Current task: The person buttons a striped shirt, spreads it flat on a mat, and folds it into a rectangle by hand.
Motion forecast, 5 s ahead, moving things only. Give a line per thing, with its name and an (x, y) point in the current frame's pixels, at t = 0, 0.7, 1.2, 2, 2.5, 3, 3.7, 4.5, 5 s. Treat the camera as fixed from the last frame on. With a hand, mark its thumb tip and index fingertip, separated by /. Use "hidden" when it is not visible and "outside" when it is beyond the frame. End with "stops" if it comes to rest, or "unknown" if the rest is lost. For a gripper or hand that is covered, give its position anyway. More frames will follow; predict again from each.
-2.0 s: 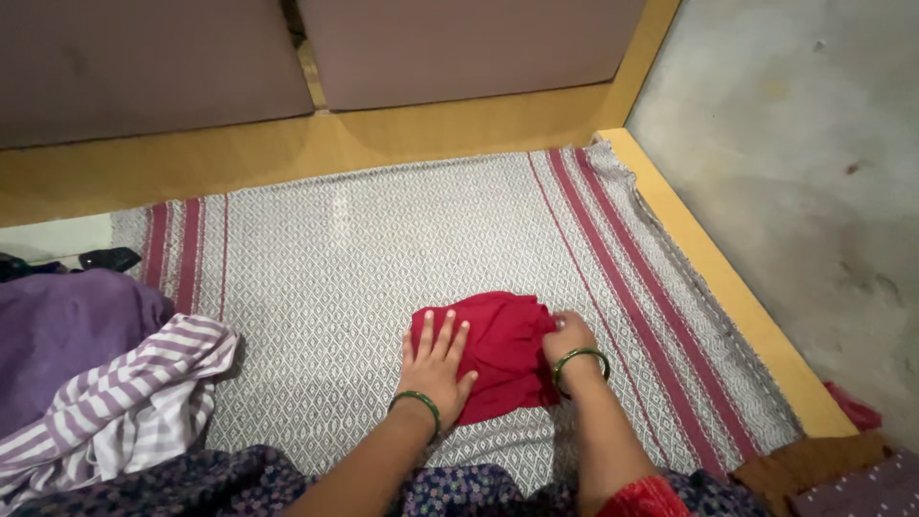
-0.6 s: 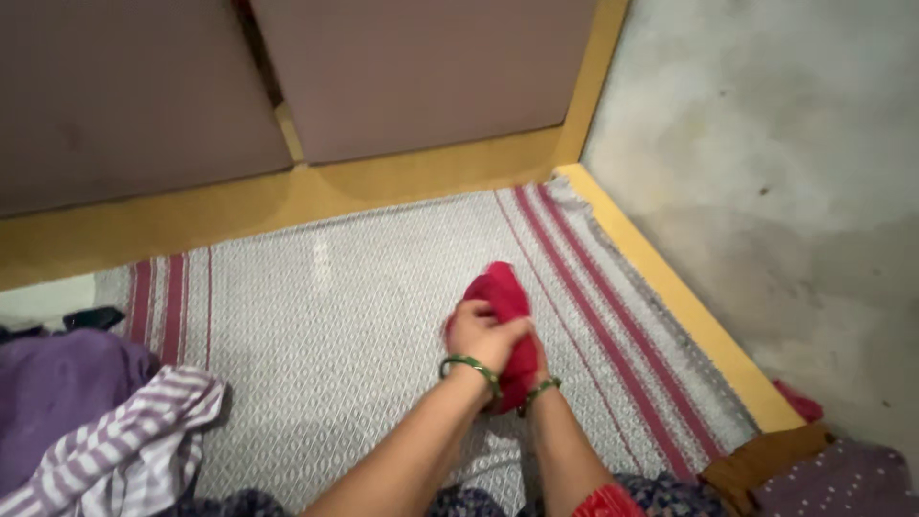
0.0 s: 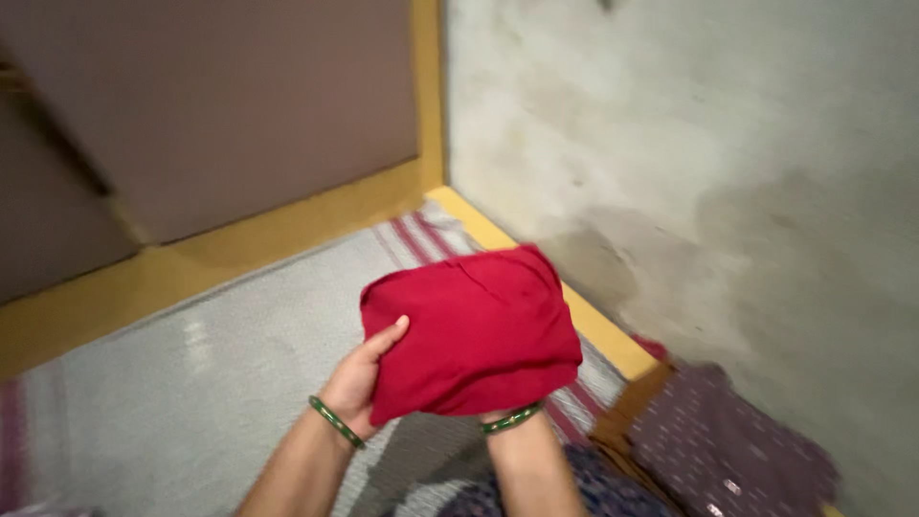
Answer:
red folded garment: (471, 333) (743, 430) (741, 413) (709, 417) hidden hidden hidden hidden hidden
left hand: (396, 317)/(430, 320) (674, 376)/(679, 372) (716, 454)/(727, 402) (577, 411)/(579, 343) outside outside outside outside/(184, 504) outside
right hand: (512, 309)/(467, 316) (822, 473)/(792, 464) (724, 448)/(763, 416) (686, 444)/(732, 410) (451, 452)/(452, 394) outside (263, 350)/(253, 319) (310, 457)/(308, 434) (359, 496)/(365, 464)

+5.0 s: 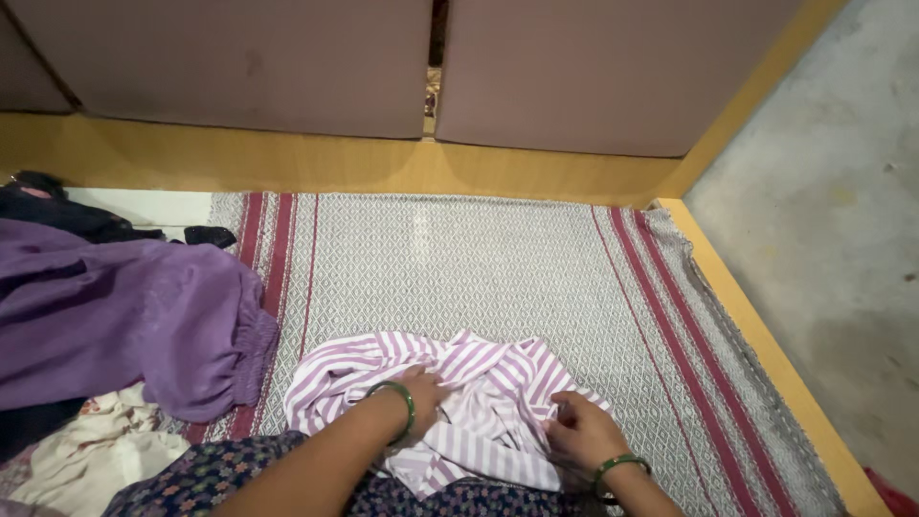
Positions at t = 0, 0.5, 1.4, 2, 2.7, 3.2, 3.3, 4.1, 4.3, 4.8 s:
purple and white striped shirt: (452, 409) (451, 403) (476, 410) (480, 413) (473, 404) (468, 409) (469, 407) (477, 401) (475, 403) (473, 393)
left hand: (433, 420)/(454, 399) (392, 332)/(381, 311) (386, 341)/(364, 317) (379, 352)/(376, 335) (479, 401)/(481, 378) (458, 392)/(455, 380) (457, 402)/(453, 399) (485, 377)/(477, 371) (476, 375)/(480, 363) (463, 417)/(456, 403)
right hand: (547, 426)/(555, 402) (518, 427)/(534, 415) (597, 389)/(596, 384) (610, 394)/(610, 383) (535, 410)/(536, 395) (568, 429)/(564, 417) (576, 435)/(569, 429) (567, 449)/(569, 444) (564, 450)/(568, 444) (544, 443)/(557, 437)

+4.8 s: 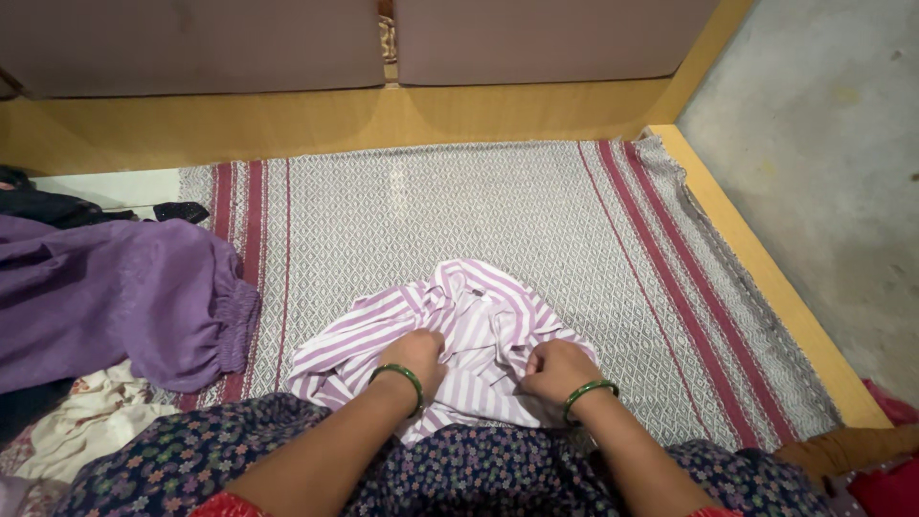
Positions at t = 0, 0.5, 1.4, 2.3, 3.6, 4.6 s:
purple and white striped shirt: (452, 345) (447, 355) (436, 345) (435, 338) (431, 345) (434, 345)
left hand: (442, 368)/(435, 356) (444, 327)/(447, 328) (470, 334)/(471, 333) (487, 348)/(488, 329) (473, 351)/(465, 345) (487, 357)/(484, 365)
right hand: (524, 387)/(538, 380) (536, 327)/(521, 307) (489, 340)/(489, 335) (497, 331)/(513, 320) (502, 325)/(500, 313) (509, 342)/(517, 336)

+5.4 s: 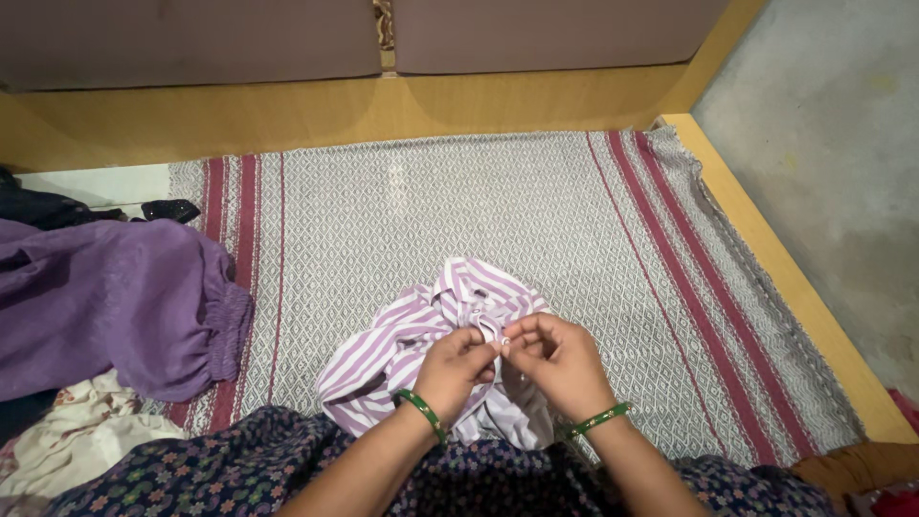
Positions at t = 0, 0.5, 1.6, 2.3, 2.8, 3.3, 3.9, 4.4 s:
left hand: (496, 345)/(495, 355) (494, 343)/(489, 346) (488, 342)/(488, 338) (496, 353)/(491, 335) (490, 332)/(481, 329) (487, 360)/(481, 350) (486, 356)/(477, 355) (491, 340)/(481, 346)
right hand: (509, 349)/(507, 335) (513, 345)/(512, 344) (504, 344)/(494, 336) (507, 338)/(503, 339) (515, 321)/(511, 327) (507, 319)/(502, 317) (519, 352)/(521, 342) (543, 313)/(555, 312)

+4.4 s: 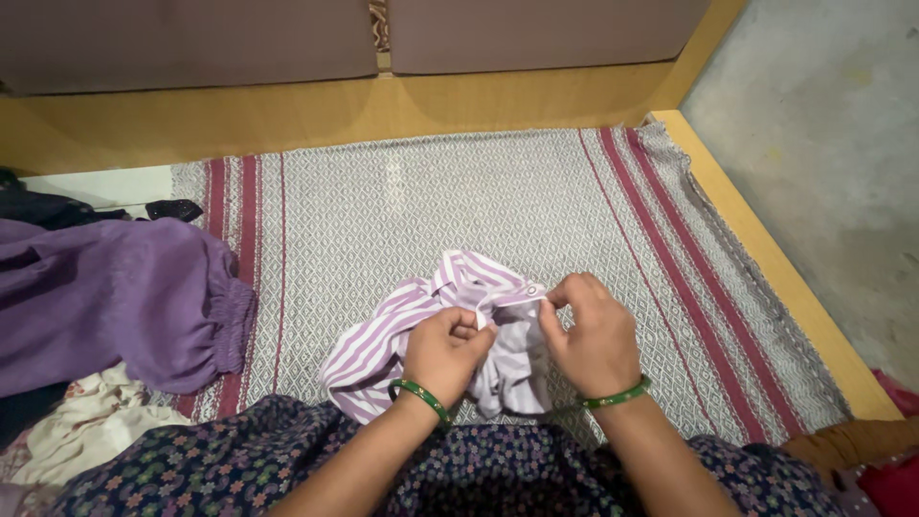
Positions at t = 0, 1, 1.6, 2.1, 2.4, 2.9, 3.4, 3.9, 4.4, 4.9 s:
left hand: (490, 332)/(481, 339) (481, 353)/(470, 366) (487, 336)/(480, 351) (481, 336)/(481, 339) (480, 341)/(484, 337) (492, 346)/(484, 338) (491, 330)/(493, 331) (505, 375)/(477, 361) (502, 358)/(496, 367) (480, 336)/(479, 354)
right hand: (541, 304)/(553, 303) (492, 372)/(499, 369) (499, 346)/(496, 335) (498, 345)/(495, 334) (500, 342)/(496, 334) (498, 345)/(509, 322) (502, 333)/(515, 326) (504, 332)/(497, 321) (508, 326)/(501, 314) (522, 352)/(523, 344)

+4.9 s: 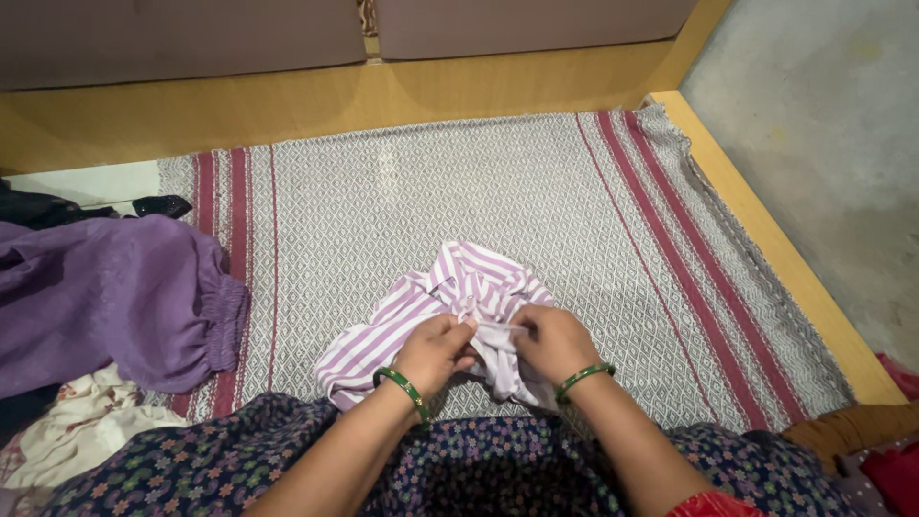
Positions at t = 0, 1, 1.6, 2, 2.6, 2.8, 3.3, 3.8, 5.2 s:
purple and white striped shirt: (438, 327) (439, 343) stops
left hand: (473, 322)/(472, 341) (483, 333)/(485, 346) (487, 329)/(484, 335) (489, 339)/(488, 333) (482, 332)/(472, 329) (480, 332)/(469, 326) (473, 326)/(481, 324) (490, 339)/(488, 326) (485, 346)/(479, 347)
right hand: (514, 339)/(516, 330) (494, 361)/(496, 350) (495, 338)/(496, 337) (504, 332)/(499, 336) (501, 332)/(493, 327) (497, 337)/(490, 329) (500, 333)/(494, 326) (502, 334)/(497, 329) (507, 353)/(497, 325)

